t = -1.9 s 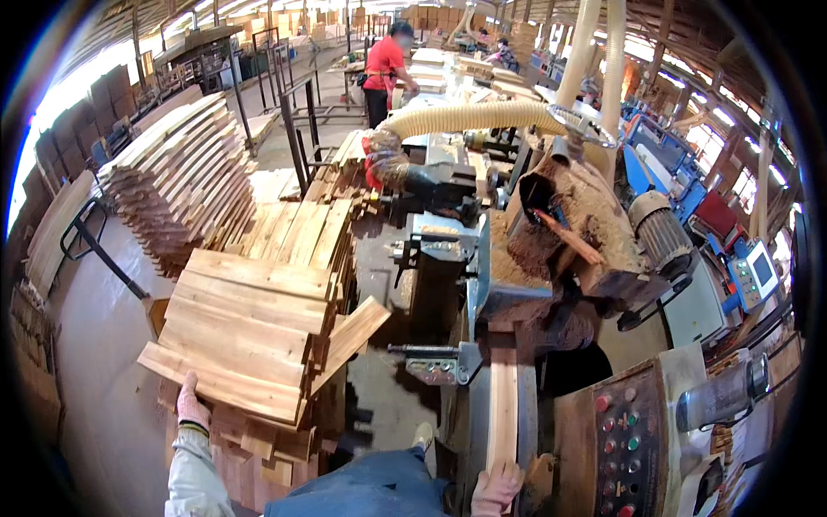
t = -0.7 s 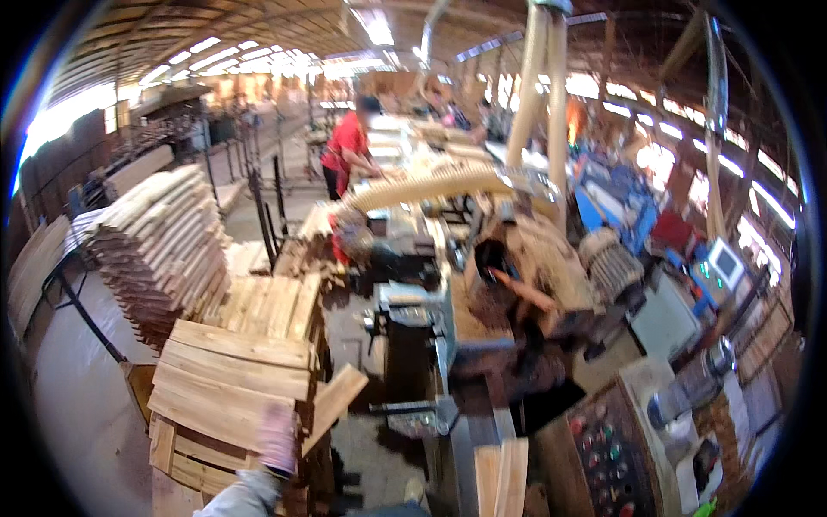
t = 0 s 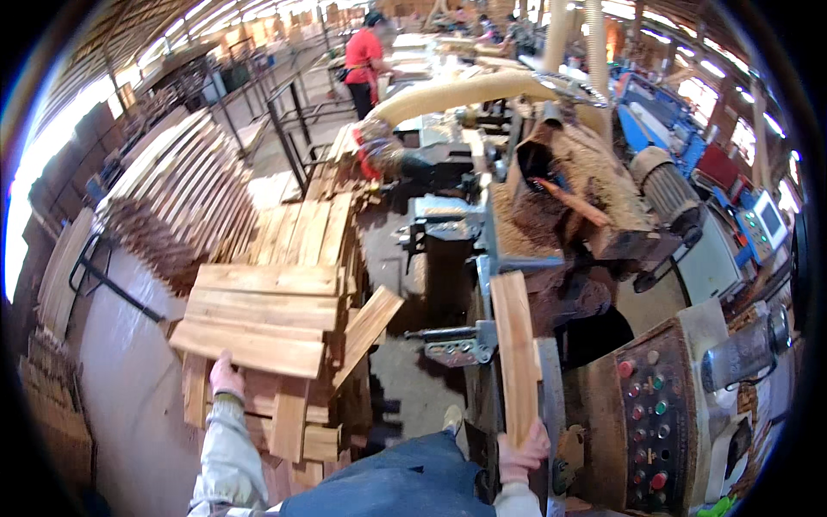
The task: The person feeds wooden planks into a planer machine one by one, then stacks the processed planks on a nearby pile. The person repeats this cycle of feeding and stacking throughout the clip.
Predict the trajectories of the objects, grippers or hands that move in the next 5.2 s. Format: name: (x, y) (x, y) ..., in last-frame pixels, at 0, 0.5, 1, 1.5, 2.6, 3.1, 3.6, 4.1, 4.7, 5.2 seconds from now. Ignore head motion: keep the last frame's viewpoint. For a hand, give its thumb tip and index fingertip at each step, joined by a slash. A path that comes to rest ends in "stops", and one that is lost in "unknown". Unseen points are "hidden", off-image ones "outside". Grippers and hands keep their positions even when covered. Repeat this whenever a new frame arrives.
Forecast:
light wooden plank: (516, 355) (525, 390) (518, 351) hidden hidden hidden hidden hidden hidden hidden
light wooden plank: (246, 349) (257, 348) (371, 344) (527, 446) (520, 404) (518, 351) (518, 351) hidden hidden hidden
light wooden plank: (255, 327) (257, 357) (373, 350) (512, 435) hidden hidden hidden hidden hidden hidden
light wooden plank: (262, 308) (262, 308) (262, 308) (262, 308) (261, 284) (389, 328) (539, 440) (578, 379) (522, 394) (516, 354)
light wooden plank: (267, 279) (267, 279) (267, 279) (267, 279) (267, 279) (374, 334) (531, 442) (552, 373) (552, 373) hidden
left hand: (230, 359)/(229, 352) (238, 339)/(242, 339) (399, 351)/(394, 348) (308, 348)/(312, 342) (234, 278)/(240, 277) (389, 328)/(386, 321) (431, 459)/(425, 454) outside (444, 477)/(440, 480) (420, 404)/(421, 399)
right hand: (503, 441)/(539, 422) (520, 459)/(540, 447) (447, 432)/(466, 386) (497, 514)/(531, 500) (506, 477)/(535, 460) (428, 423)/(457, 372) outside/(549, 502) (552, 412)/(592, 402) (509, 464)/(532, 446) (520, 420)/(532, 406)

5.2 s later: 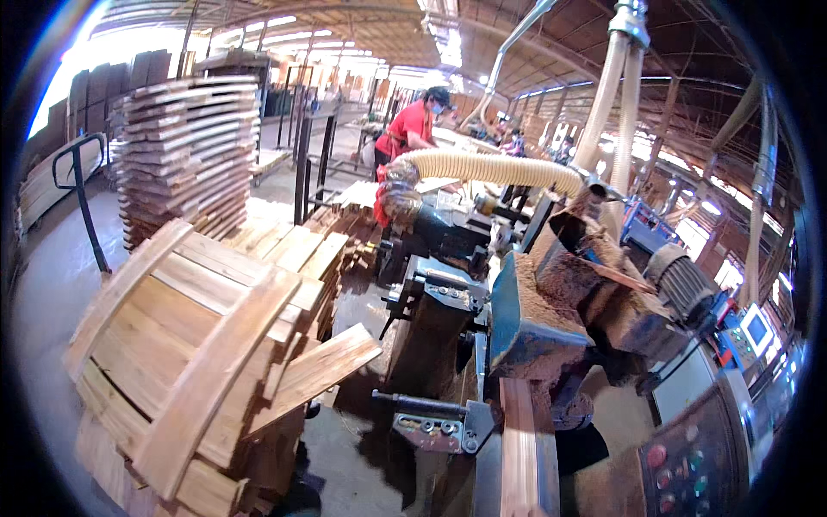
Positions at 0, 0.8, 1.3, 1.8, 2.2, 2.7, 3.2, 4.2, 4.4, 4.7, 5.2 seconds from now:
light wooden plank: (519, 446) (520, 417) hidden hidden hidden hidden hidden hidden hidden hidden hidden
light wooden plank: (220, 381) (240, 362) (287, 457) (521, 512) outside outside hidden hidden hidden hidden hidden
light wooden plank: (127, 291) (153, 259) (160, 271) (215, 322) (360, 435) outside (520, 442) hidden hidden hidden hidden
light wooden plank: hidden hidden (163, 438) (163, 438) (162, 436) (162, 433) (161, 431) (358, 431) outside outside (544, 418)
light wooden plank: hidden hidden (123, 387) (123, 387) (123, 387) (123, 387) (123, 387) (360, 420) outside (512, 513) (512, 513)
light wooden plank: hidden hidden (137, 363) (137, 363) (137, 363) (137, 363) (137, 363) (137, 363) (137, 363) (137, 363) (180, 330)
left hand: (360, 489)/(362, 484) (135, 309)/(124, 272) (142, 313)/(131, 285) (163, 352)/(159, 317) (270, 424)/(294, 386) (258, 480)/(292, 447) (128, 421)/(133, 405) (392, 503)/(436, 498) outside/(498, 512) (273, 403)/(293, 378) (161, 321)/(173, 298)
right hand: outside/(519, 514) (237, 417)/(193, 373) (325, 499)/(358, 455) outside (452, 450)/(462, 421) outside (510, 502)/(520, 484) outside outside outside (501, 512)/(556, 487)

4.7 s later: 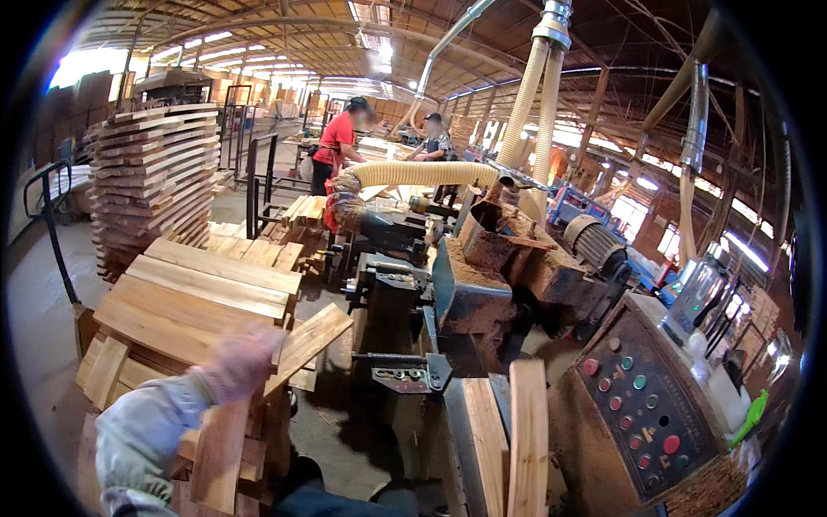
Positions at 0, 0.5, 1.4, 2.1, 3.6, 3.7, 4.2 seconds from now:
light wooden plank: (527, 433) (484, 348) (466, 359) (450, 332) hidden hidden hidden
light wooden plank: (174, 330) (179, 325) (241, 330) (516, 440) (469, 369) (469, 369) hidden
light wooden plank: (194, 305) (194, 305) (243, 342) (484, 450) hidden hidden hidden
light wooden plank: (207, 284) (207, 284) (207, 284) (196, 281) (365, 384) (417, 397) (536, 394)
light wooden plank: (222, 265) (222, 265) (222, 265) (222, 265) (338, 386) (403, 404) (484, 426)
light wooden plank: (222, 446) (222, 446) (222, 446) (222, 446) (222, 446) (222, 446) (239, 379)
left hand: (271, 367)/(285, 341) (153, 327)/(161, 304) (248, 345)/(262, 326) (265, 276)/(255, 258) (334, 404)/(376, 371) (411, 440)/(457, 415) (277, 398)/(269, 340)
right hand: outside/(545, 507) (474, 438)/(513, 407) (446, 410)/(457, 381) outside (431, 460)/(446, 411) (455, 506)/(479, 450) (510, 494)/(549, 474)

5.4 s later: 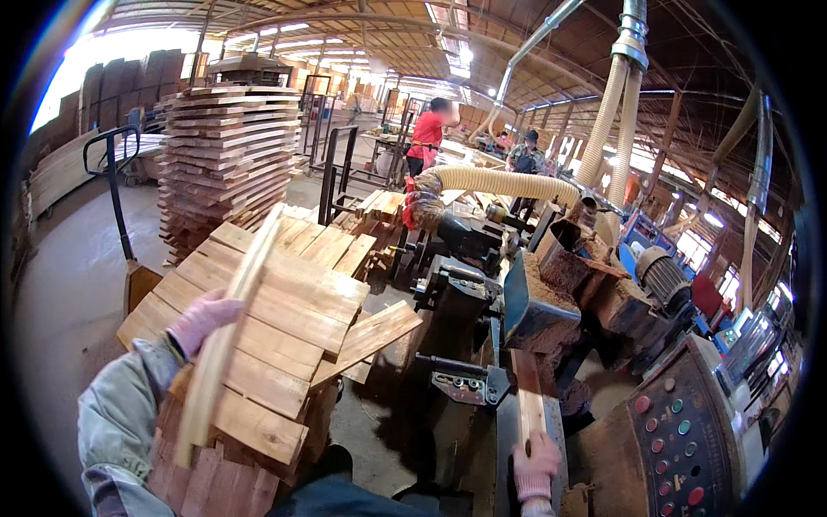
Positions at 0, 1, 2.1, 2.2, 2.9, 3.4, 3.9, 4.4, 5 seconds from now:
light wooden plank: (233, 330) (594, 453) (577, 462) (582, 423) (523, 464) (531, 418) (530, 393) hidden hidden
light wooden plank: (224, 330) (515, 470) (524, 458) (526, 426) (526, 377) hidden hidden hidden hidden
light wooden plank: (246, 420) (246, 420) (210, 387) (213, 389) (223, 356) (294, 376) (501, 462) (585, 427) (523, 467)
light wooden plank: (258, 379) (258, 379) (258, 379) (258, 379) (258, 379) (286, 384) (491, 463) (531, 457) (531, 457)
light wooden plank: (265, 343) (265, 343) (265, 343) (265, 343) (265, 343) (265, 343) (265, 343) (246, 331) (255, 308)
left hand: (238, 303)/(241, 301) (170, 354)/(146, 335) (152, 360)/(162, 356) (155, 358)/(163, 355) (191, 339)/(198, 336) (255, 345)/(263, 336) (507, 485)/(505, 480) (250, 322)/(239, 309) (230, 298)/(229, 301)
right hand: (517, 449)/(531, 439) outside outside outside/(549, 516) outside (516, 486)/(531, 471) outside outside/(574, 510) outside

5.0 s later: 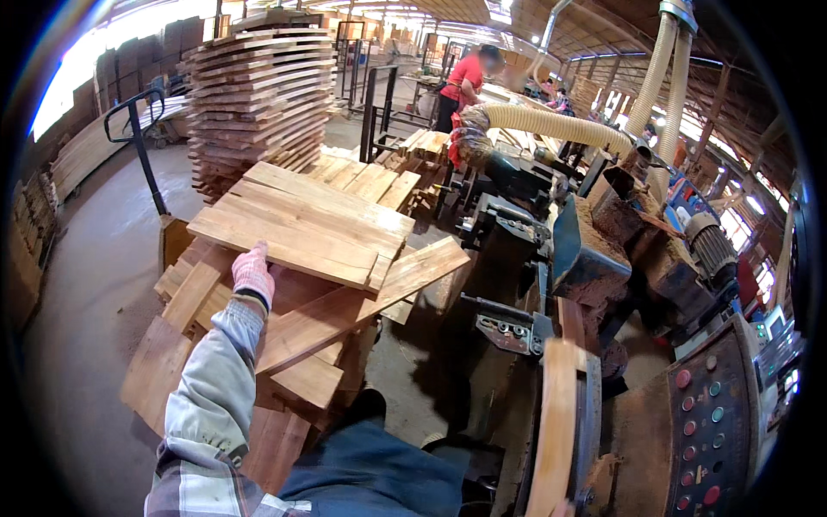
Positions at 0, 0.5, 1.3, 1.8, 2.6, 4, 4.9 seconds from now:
light wooden plank: (556, 427) (568, 360) (565, 307) hidden hidden hidden hidden
light wooden plank: (284, 246) (299, 249) (573, 454) (618, 307) (583, 374) hidden hidden
light wooden plank: (300, 230) (302, 235) (550, 448) (564, 350) hidden hidden hidden
light wooden plank: (317, 215) (317, 215) (305, 203) (334, 207) (341, 225) (595, 296) (574, 355)
light wooden plank: (331, 196) (331, 196) (331, 196) (330, 243) (337, 246) (569, 338) hidden
light wooden plank: (362, 304) (362, 304) (362, 304) (362, 304) (362, 304) (332, 268) (350, 298)
light wooden plank: (196, 287) (196, 287) (196, 287) (196, 287) (196, 287) (196, 287) (334, 311)
left hand: (259, 238)/(258, 241) (286, 233)/(285, 235) (401, 216)/(390, 195) (322, 224)/(306, 203) (263, 253)/(290, 197) (327, 302)/(316, 250) (356, 273)/(363, 275)
right hand: outside/(563, 501) (551, 439)/(573, 413) outside (565, 397)/(609, 389) (543, 452)/(567, 435) (567, 398)/(603, 380) (548, 405)/(568, 390)

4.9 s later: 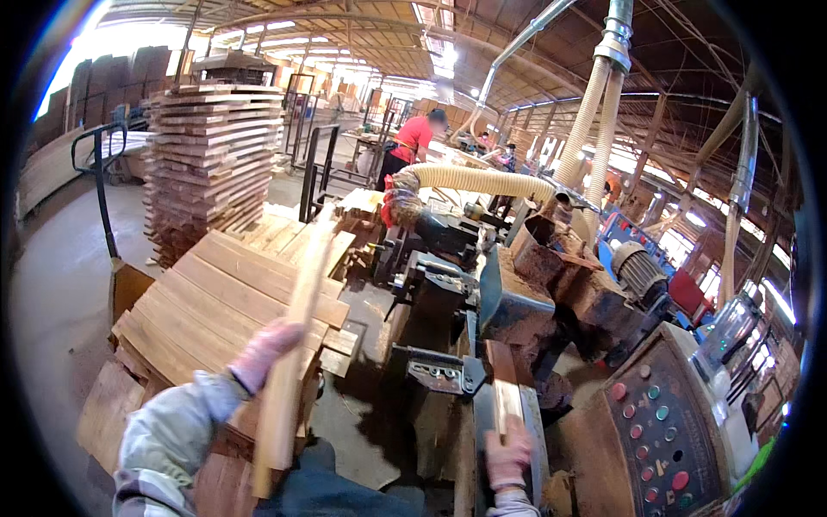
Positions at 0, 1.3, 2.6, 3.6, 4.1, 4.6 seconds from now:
light wooden plank: (295, 349) (505, 476) (503, 441) (496, 384) hidden hidden
light wooden plank: (282, 359) (495, 483) hidden hidden hidden hidden
light wooden plank: (174, 362) (194, 387) (196, 391) (519, 507) (543, 357) (504, 473)
light wooden plank: (194, 333) (194, 333) (194, 333) (486, 498) (509, 370) (509, 370)
light wooden plank: hidden (223, 337) (223, 337) (223, 337) (223, 337) (207, 352)
left hand: (299, 327)/(305, 329) (151, 373)/(154, 371) (167, 367)/(164, 375) (473, 482)/(474, 455) (201, 368)/(188, 352) (178, 343)/(182, 346)
right hand: (490, 436)/(507, 421) outside outside outside (504, 451)/(548, 428) outside

